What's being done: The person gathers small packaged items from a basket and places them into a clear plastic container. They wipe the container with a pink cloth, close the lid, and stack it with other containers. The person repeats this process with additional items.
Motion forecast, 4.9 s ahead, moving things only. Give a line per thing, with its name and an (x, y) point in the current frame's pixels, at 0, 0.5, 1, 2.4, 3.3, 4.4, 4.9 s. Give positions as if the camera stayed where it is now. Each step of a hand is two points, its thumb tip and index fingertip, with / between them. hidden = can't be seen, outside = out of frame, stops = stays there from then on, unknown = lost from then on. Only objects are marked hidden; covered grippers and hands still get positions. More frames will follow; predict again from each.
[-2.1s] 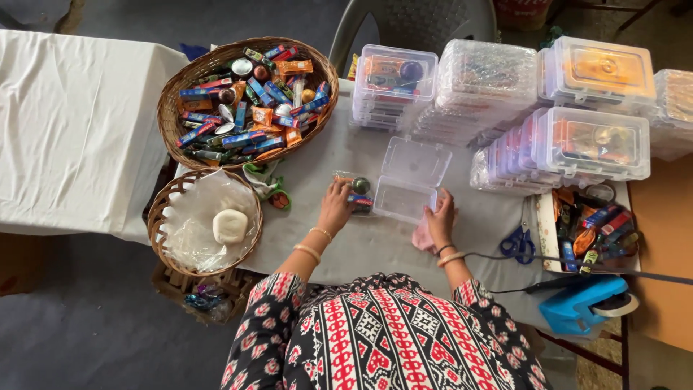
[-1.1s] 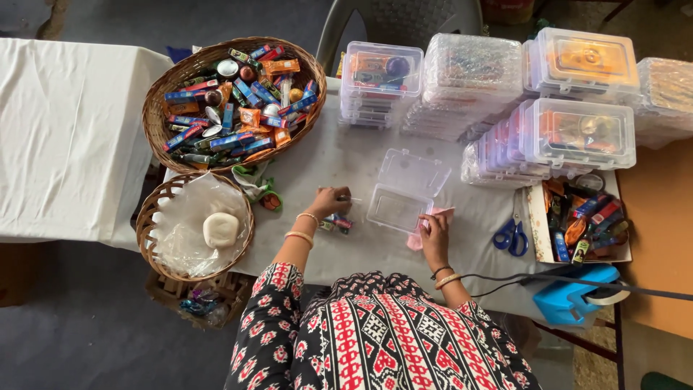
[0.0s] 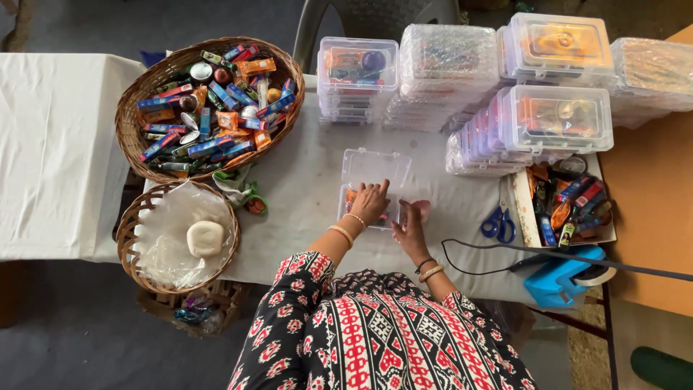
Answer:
left hand: (388, 201)/(384, 187) (378, 202)/(378, 191) (369, 208)/(367, 192) (364, 210)/(377, 184) (368, 211)/(358, 190) (353, 167)/(343, 144) (343, 209)/(350, 192)
right hand: (393, 223)/(401, 201) (387, 210)/(387, 191) (382, 206)/(371, 187) (391, 203)/(386, 188) (391, 203)/(382, 182) (374, 212)/(369, 190) (373, 212)/(384, 188)

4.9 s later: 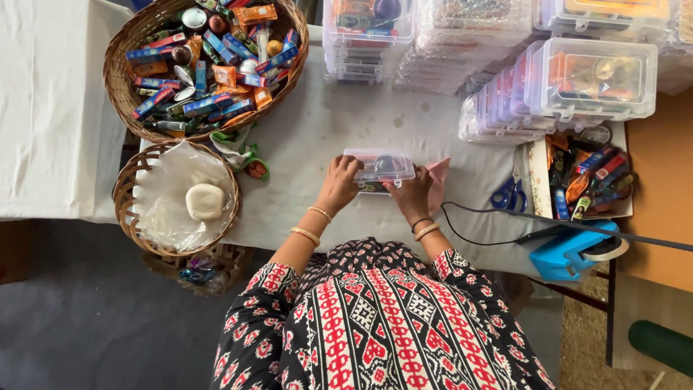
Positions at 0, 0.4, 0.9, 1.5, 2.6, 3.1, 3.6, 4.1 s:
left hand: (354, 183)/(362, 166) (354, 197)/(361, 177) (356, 192)/(344, 170) (353, 191)/(342, 175) (355, 194)/(340, 167) stops
right hand: (385, 187)/(397, 162) (407, 189)/(410, 178) (399, 193)/(407, 183) (401, 195)/(404, 179) (405, 191)/(406, 174) (393, 204)/(406, 175) stops

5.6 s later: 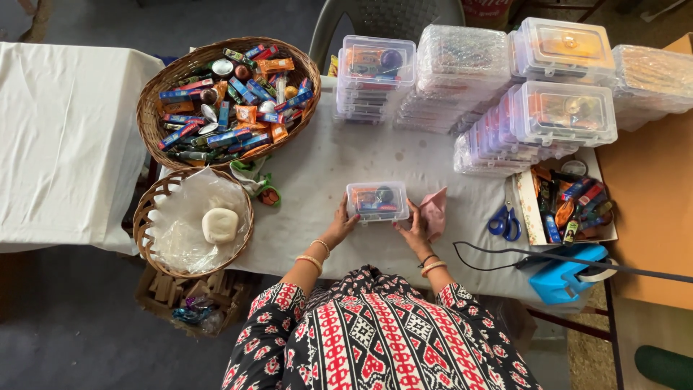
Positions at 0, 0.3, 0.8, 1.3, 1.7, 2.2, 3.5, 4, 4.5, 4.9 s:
left hand: (359, 216)/(345, 191) (362, 219)/(347, 192) (363, 220)/(346, 190) (364, 220)/(348, 190) (364, 220)/(348, 190) (364, 220)/(347, 190) (366, 228)/(363, 197) stops
right hand: (392, 225)/(407, 198) (405, 213)/(410, 203) (402, 215)/(409, 204) (396, 228)/(408, 205) (397, 227)/(404, 207) (393, 228)/(403, 207) stops

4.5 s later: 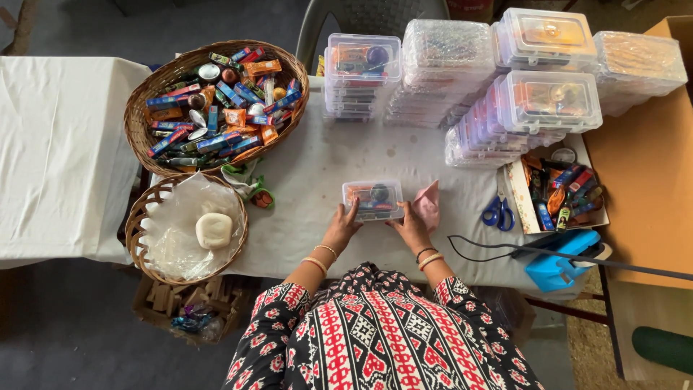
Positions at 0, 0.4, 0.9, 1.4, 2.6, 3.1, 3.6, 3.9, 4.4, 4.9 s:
clear plastic container with hinged lid: (372, 200) (373, 200) (372, 200) (372, 204) (341, 79) (351, 58) stops
bunch of small wrapped chocolates: (371, 199) (372, 199) (371, 199) (370, 203) (338, 80) (348, 57) stops
pink cloth: (427, 205) (427, 205) (427, 205) (427, 205) (422, 215) (419, 215) (418, 216) (419, 216) (421, 216) (413, 211)
left hand: (362, 226)/(357, 197) (363, 226)/(357, 198) (362, 226)/(357, 198) (359, 221)/(343, 197) (308, 103)/(296, 83) (319, 69)/(312, 59) (325, 72)/(314, 62) (323, 77)/(304, 60) (328, 230)/(319, 213) (292, 286)/(295, 260)
right hand: (386, 222)/(400, 203) (386, 222)/(400, 203) (385, 222)/(399, 204) (389, 220)/(398, 206) (408, 243)/(408, 241) (407, 242)/(404, 240) (408, 240)/(405, 240) (409, 241)/(405, 240) (408, 242)/(406, 242) (409, 225)/(411, 204)

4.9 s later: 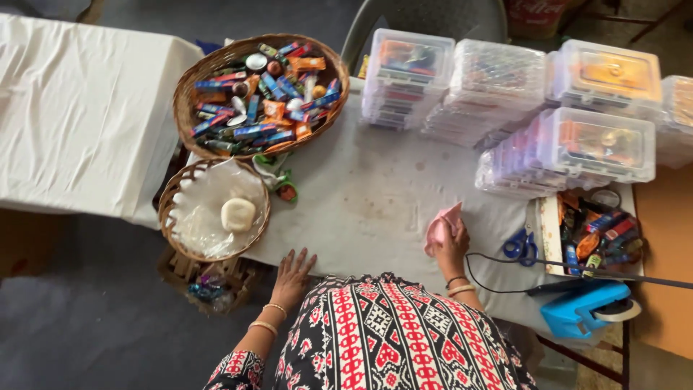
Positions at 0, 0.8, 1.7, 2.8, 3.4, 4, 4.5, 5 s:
pink cloth: (442, 226) (402, 269) stops
small orange packet: (303, 130) (303, 130) (303, 130) (303, 130) (303, 130) (303, 130) (303, 130) (279, 118)
long clear plastic sleeve: (309, 87) (309, 87) (309, 87) (303, 117) (302, 124) (290, 135) (297, 143) (297, 143)
left hand: (309, 279)/(315, 255) (286, 258)/(289, 254) (271, 148)/(273, 144) (300, 133)/(300, 124) (303, 145)/(299, 128) (273, 144)/(271, 137) (287, 141)/(288, 137) (275, 137)/(282, 125)
right hand: (434, 239)/(440, 218) (398, 277)/(402, 265) stops

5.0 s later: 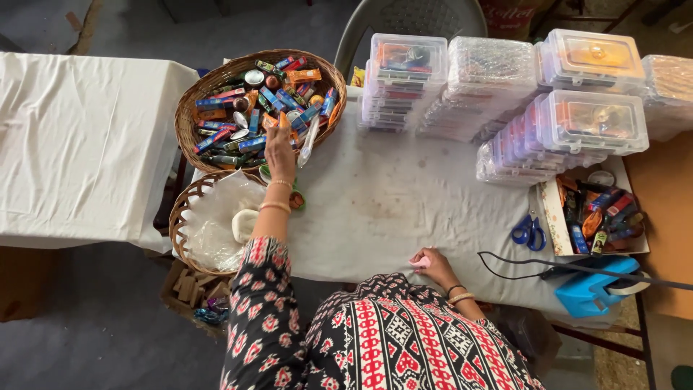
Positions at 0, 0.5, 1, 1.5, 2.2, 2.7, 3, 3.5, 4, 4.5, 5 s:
pink cloth: (419, 262) (386, 244) (396, 265) (420, 256) (424, 262) (428, 256) (432, 256) (438, 255) (436, 257) stops
small orange packet: (284, 121) (375, 246) (390, 253) (372, 223) (369, 213) stops
long clear plastic sleeve: (309, 141) (309, 141) (309, 141) (309, 141) (309, 141) (317, 136) (315, 133) (235, 109) (212, 115) stops
blue and pink wrapped bar: (212, 140) (212, 140) (212, 140) (212, 140) (212, 140) (212, 140) (212, 140) (222, 142) (231, 143) (238, 145) (233, 126)
left hand: (282, 140)/(288, 127) (372, 251)/(376, 238) (387, 254)/(388, 244) (365, 222)/(368, 213) (347, 209)/(347, 198) (315, 169)/(307, 147) (305, 161)/(311, 152) (222, 140)/(224, 135) (230, 150)/(223, 139) (235, 156)/(230, 145) (241, 137)/(230, 135)
right hand: (415, 272)/(416, 260) (385, 260)/(385, 239) (391, 273)/(384, 265) (415, 255)/(417, 254) (425, 266)/(425, 258) (427, 259)/(430, 260) (429, 258)/(430, 257) (435, 255)/(435, 254) (433, 256)/(435, 259) stops

